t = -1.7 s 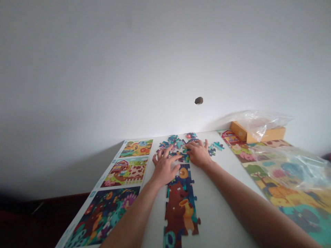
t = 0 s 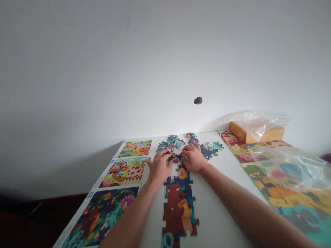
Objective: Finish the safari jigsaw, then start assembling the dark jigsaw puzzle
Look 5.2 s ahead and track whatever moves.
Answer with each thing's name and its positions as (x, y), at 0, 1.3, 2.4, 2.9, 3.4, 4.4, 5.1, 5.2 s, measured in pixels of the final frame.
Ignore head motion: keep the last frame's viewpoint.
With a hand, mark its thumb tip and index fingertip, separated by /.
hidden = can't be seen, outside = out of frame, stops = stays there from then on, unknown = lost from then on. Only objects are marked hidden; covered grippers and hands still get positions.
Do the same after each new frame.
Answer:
light turquoise jigsaw piece: hidden hidden (173, 138) (173, 138) (173, 138) (172, 137) (177, 132) (173, 134)
dark jigsaw piece with green patches: (178, 159) hidden hidden hidden (181, 160) (184, 157) stops
left hand: (170, 160)/(173, 156) (170, 160)/(173, 155) (164, 162)/(169, 150) (164, 160)/(165, 151) (160, 160)/(165, 152) (166, 160)/(170, 153) (166, 161)/(169, 153) (166, 161)/(167, 150)
right hand: (182, 158)/(179, 158) (175, 159)/(176, 149) (179, 157)/(175, 151) (176, 158)/(174, 155) (180, 163)/(175, 156) (175, 144)/(174, 138) (179, 134)/(181, 133) (175, 136)/(176, 135)

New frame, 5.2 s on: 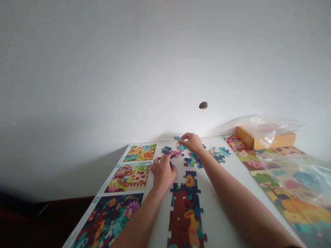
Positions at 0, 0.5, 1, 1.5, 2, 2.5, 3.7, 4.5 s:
teal leaf-pattern jigsaw piece: hidden hidden hidden hidden (193, 139) (185, 162) (165, 232) outside
light turquoise jigsaw piece: (178, 138) (176, 149) hidden hidden hidden hidden hidden hidden
left hand: (171, 166)/(172, 155) (171, 166)/(173, 155) (171, 166)/(173, 156) (172, 166)/(175, 156) (188, 179)/(190, 171) (185, 167)/(182, 166) outside/(169, 232) outside
right hand: (180, 141)/(181, 140) (176, 151)/(177, 149) (178, 145)/(181, 145) (194, 142)/(195, 143) (192, 140)/(189, 138) (188, 167)/(193, 171) (189, 219)/(179, 188) (189, 218)/(179, 187)

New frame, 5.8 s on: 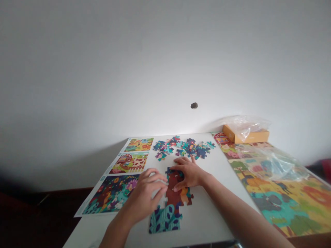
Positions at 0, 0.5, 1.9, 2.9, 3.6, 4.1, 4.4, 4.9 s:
navy blue jigsaw piece: hidden hidden hidden (185, 148) (182, 148) (177, 151) (174, 155) (172, 155)
left hand: (164, 186)/(167, 190) (165, 160)/(172, 158) (175, 165)/(179, 162) (167, 158)/(174, 158) (166, 158)/(173, 155) (169, 154)/(171, 149) (169, 155)/(171, 149) (167, 154)/(170, 150)
right hand: (174, 191)/(169, 169) (191, 156)/(188, 154) (191, 150)/(190, 148) (189, 152)/(187, 144) (187, 153)/(185, 149) (180, 154)/(181, 153) (180, 159)/(177, 157) (183, 160)/(179, 153)

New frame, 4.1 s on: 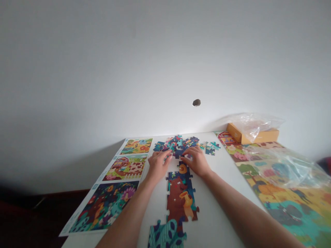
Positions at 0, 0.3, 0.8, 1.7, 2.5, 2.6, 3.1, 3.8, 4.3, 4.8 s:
navy blue jigsaw piece: (179, 154) (175, 158) (173, 158) (190, 154) hidden hidden hidden hidden hidden hidden
left hand: (169, 157)/(172, 152) (170, 158)/(172, 152) (167, 157)/(170, 152) (179, 175)/(181, 169) (166, 159)/(164, 154) (166, 160)/(163, 156) (165, 159)/(163, 155) (161, 158)/(160, 153) (161, 159)/(162, 153) (166, 159)/(167, 156)
right hand: (182, 157)/(183, 156) (182, 163)/(179, 160) (186, 163)/(181, 156) (195, 151)/(189, 149) (197, 152)/(196, 147) (198, 152)/(196, 147) (195, 154)/(190, 152) (189, 157)/(183, 153) (187, 159)/(181, 156) (183, 160)/(181, 155)

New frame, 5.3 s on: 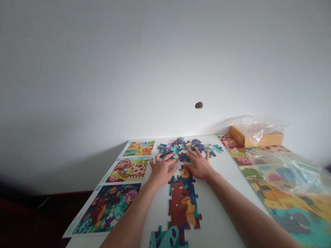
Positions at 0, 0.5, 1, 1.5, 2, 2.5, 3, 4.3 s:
right hand: (183, 164)/(184, 154) (187, 158)/(186, 152) (187, 160)/(185, 154) (187, 157)/(186, 158) (193, 156)/(190, 152) (183, 151)/(188, 146) (194, 153)/(189, 147) (191, 149)/(187, 144)

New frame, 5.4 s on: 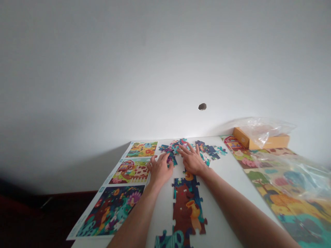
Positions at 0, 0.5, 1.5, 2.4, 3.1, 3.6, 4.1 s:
left hand: (170, 162)/(171, 154) (165, 161)/(169, 155) (167, 162)/(169, 154) (169, 161)/(170, 152) (176, 163)/(177, 150) (168, 163)/(168, 154) (170, 164)/(169, 154)
right hand: (184, 160)/(176, 151) (180, 159)/(178, 154) (187, 154)/(187, 152) (186, 156)/(187, 150) (179, 156)/(180, 159) (186, 150)/(188, 150) (187, 149)/(188, 149)

